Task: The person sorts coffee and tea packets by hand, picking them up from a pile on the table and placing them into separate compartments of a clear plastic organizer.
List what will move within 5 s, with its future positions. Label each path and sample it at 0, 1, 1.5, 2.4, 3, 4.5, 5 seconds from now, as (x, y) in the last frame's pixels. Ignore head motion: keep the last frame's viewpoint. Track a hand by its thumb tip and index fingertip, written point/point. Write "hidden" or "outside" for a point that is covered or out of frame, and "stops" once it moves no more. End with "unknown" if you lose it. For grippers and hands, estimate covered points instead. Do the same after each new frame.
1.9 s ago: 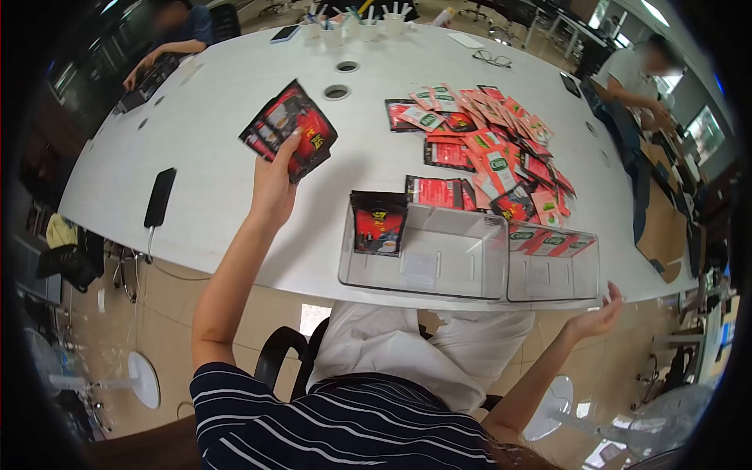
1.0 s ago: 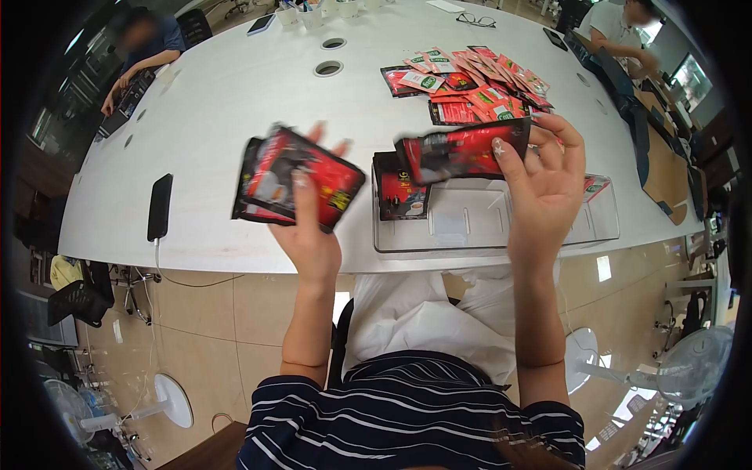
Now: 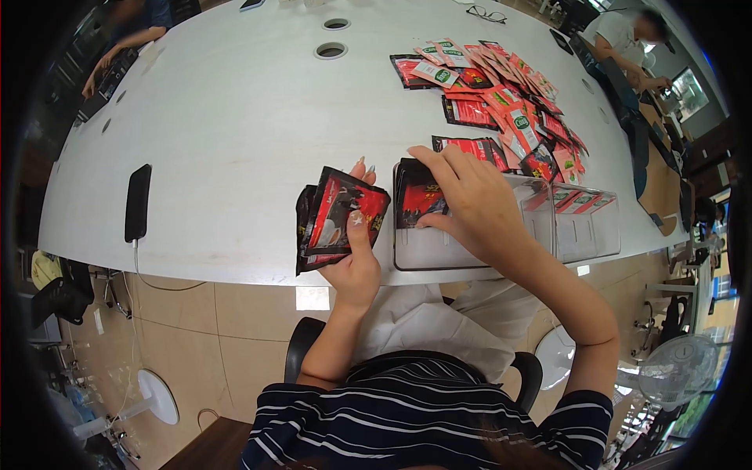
black and red coffee packet: (419, 197) (434, 245) (434, 245) hidden hidden hidden hidden
black and red coffee packet: (347, 214) (398, 224) (445, 236) (421, 219) (416, 205) hidden hidden
black and red coffee packet: (307, 235) (322, 256) (327, 211) (335, 194) (362, 224) (423, 217) (411, 215)
left hand: (355, 209)/(341, 172) (327, 288)/(330, 194) (318, 212)/(312, 202) (340, 202)/(279, 178) (331, 203)/(348, 193) (393, 204)/(380, 160) (393, 201)/(382, 162)
right hand: (429, 223)/(419, 151) (424, 218)/(443, 186) (463, 224)/(460, 198) (425, 241)/(409, 139) (425, 227)/(395, 153) (434, 239)/(433, 138) (431, 230)/(423, 139)

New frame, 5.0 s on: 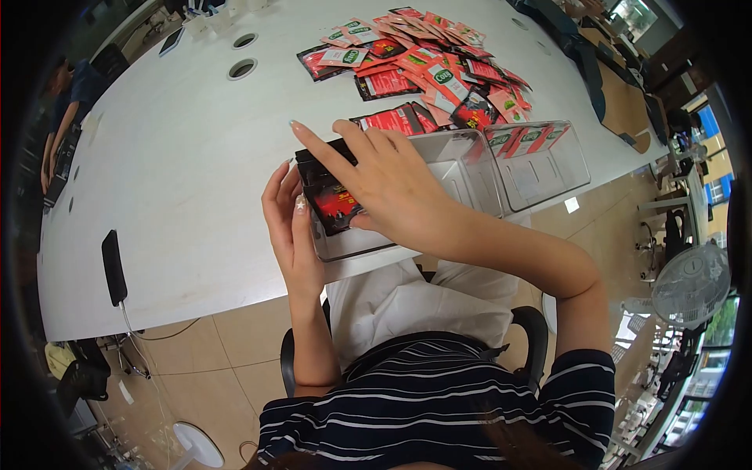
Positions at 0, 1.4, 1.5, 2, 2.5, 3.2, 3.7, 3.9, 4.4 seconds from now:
black and red coffee packet: (335, 206) (354, 218) stops
pink Cozy tea packet: (342, 56) (342, 56) hidden hidden hidden (334, 38) (336, 32) (332, 30) hidden
red Cozy tea packet: hidden hidden hidden (432, 57) (392, 64) (386, 88) stops
red Cozy tea packet: hidden hidden hidden hidden (354, 72) (351, 89) stops
left hand: (301, 200)/(284, 165) (372, 65)/(369, 63) (407, 61)/(401, 55) (431, 77)/(425, 43) (378, 59)/(363, 60) (338, 46)/(336, 37) (328, 43)/(326, 33) (314, 25)/(316, 27) (356, 44)/(359, 22)
right hand: (358, 215)/(305, 131) (609, 159)/(578, 140) (610, 159)/(578, 141) (608, 158)/(577, 143) (605, 156)/(579, 144) stops

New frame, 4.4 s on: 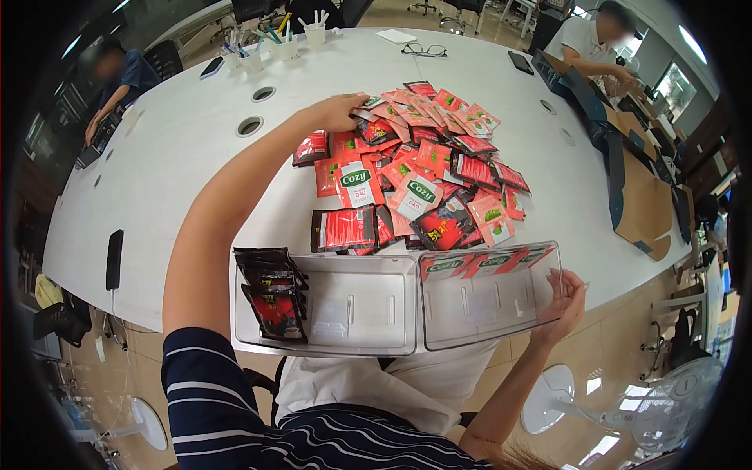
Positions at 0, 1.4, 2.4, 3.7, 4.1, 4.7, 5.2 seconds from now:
pink Cozy tea packet: hidden hidden (315, 329) (363, 342) (434, 344) (419, 297) (424, 314)
pink Cozy tea packet: (367, 103) (343, 340) (342, 381) (417, 364) (526, 289) (489, 272) (489, 269)
pink Cozy tea packet: hidden (322, 259) (448, 295) (443, 275) stops
left hand: (353, 122)/(364, 97) (308, 303)/(333, 301) (304, 368)/(325, 360) (349, 366)/(369, 358) (393, 348)/(418, 333) (383, 312)/(400, 276) (390, 323)/(411, 291)
right hand: (587, 288)/(565, 272) (514, 365)/(528, 332) (472, 305)/(474, 290) (460, 372)/(461, 359) (541, 308)/(553, 294) (506, 273)/(518, 259) (458, 329)/(447, 326)

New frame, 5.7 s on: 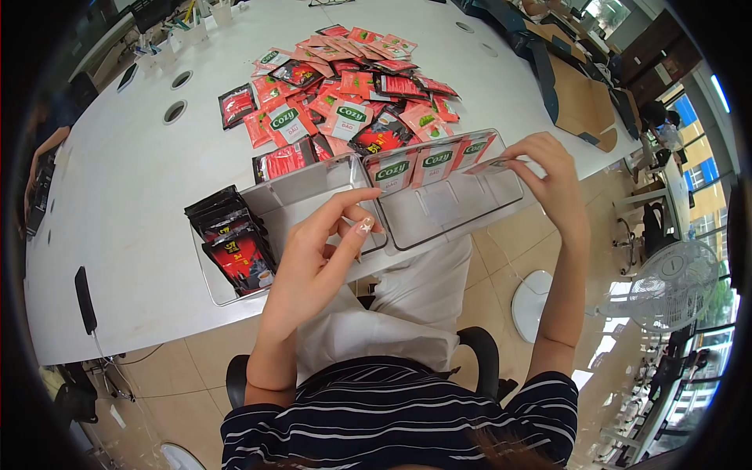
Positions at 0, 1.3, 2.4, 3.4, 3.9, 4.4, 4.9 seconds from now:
pink Cozy tea packet: (491, 164) (475, 155) stops
red Cozy tea packet: (288, 122) (288, 122) (283, 120) (282, 114) (194, 87) (218, 263) (379, 281)
red Cozy tea packet: (259, 128) (259, 128) (258, 132) (257, 124) (180, 114) (246, 308) (349, 263)
left hand: (364, 228)/(375, 195) (362, 233)/(376, 205) (276, 123)/(268, 98) (277, 114)/(273, 98) (187, 94)/(187, 94) (213, 287)/(195, 265) (370, 307)/(350, 282)
right hand: (511, 166)/(512, 155) (554, 149)/(522, 135) (529, 148)/(516, 142) (528, 148)/(515, 143) (528, 149)/(515, 144) (574, 209)/(574, 188) (396, 292)/(399, 260)

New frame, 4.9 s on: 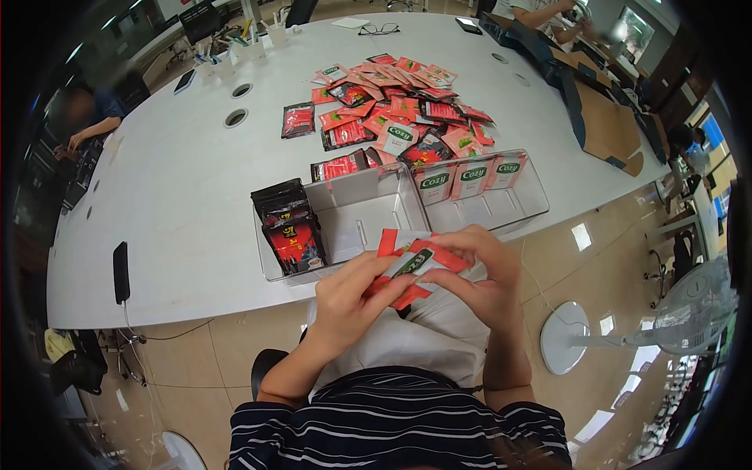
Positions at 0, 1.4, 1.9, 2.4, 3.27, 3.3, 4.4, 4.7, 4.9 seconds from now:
red Cozy tea packet: (419, 263) (438, 184) stops
red Cozy tea packet: (396, 244) (417, 311) (420, 310) (429, 313) (405, 296) (403, 291) (421, 285) (454, 276) (514, 187)
red Cozy tea packet: hidden (397, 315) (398, 315) (441, 284) (477, 181) stops
left hand: (411, 284)/(396, 258) (401, 319)/(411, 304) (399, 320)/(409, 301) (418, 272)/(431, 268) (393, 312)/(407, 289) (389, 307)/(406, 289) (406, 282)/(433, 261) (419, 299)/(431, 253) (294, 448)/(318, 337)
right hand: (434, 271)/(438, 238) (449, 191)/(451, 177) (445, 189)/(457, 163) (453, 301)/(441, 275) (480, 185)/(480, 169) (480, 183)/(480, 167) (473, 218)/(471, 205) (483, 251)/(480, 233) (534, 189)/(533, 179)

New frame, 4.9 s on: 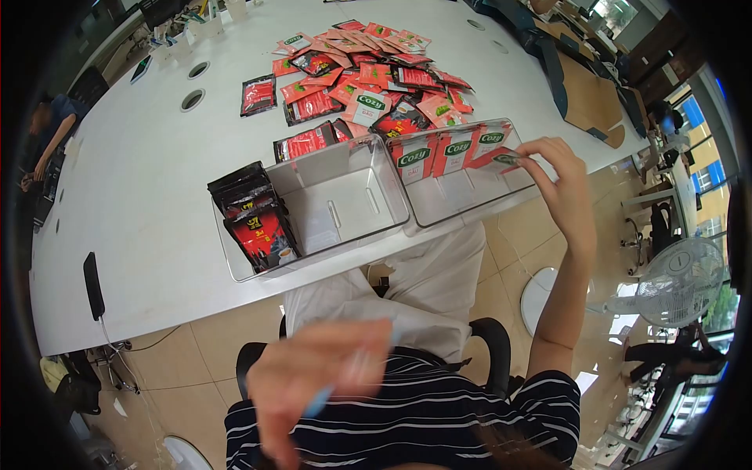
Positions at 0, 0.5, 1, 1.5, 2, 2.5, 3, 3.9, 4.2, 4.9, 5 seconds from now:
red Cozy tea packet: (498, 159) (489, 146) stops
black and red coffee packet: (259, 95) (259, 95) (259, 95) (259, 95) (259, 95) (259, 95) (255, 90) (307, 86) (257, 90) (161, 217) (161, 223)
black and red coffee packet: (311, 107) (311, 107) (311, 107) (311, 107) (311, 107) (311, 107) (311, 107) (308, 97) (252, 98) (173, 196) (170, 201)
left hand: outside/(303, 394) outside unknown
right hand: (526, 164)/(525, 153) (497, 152)/(503, 141) (489, 168)/(492, 159) (529, 165)/(535, 144) (549, 156)/(523, 131) (545, 156)/(519, 138) (544, 155)/(518, 139) (540, 154)/(520, 140) (556, 134)/(531, 122) (453, 82)/(450, 74) (453, 72)/(452, 66)

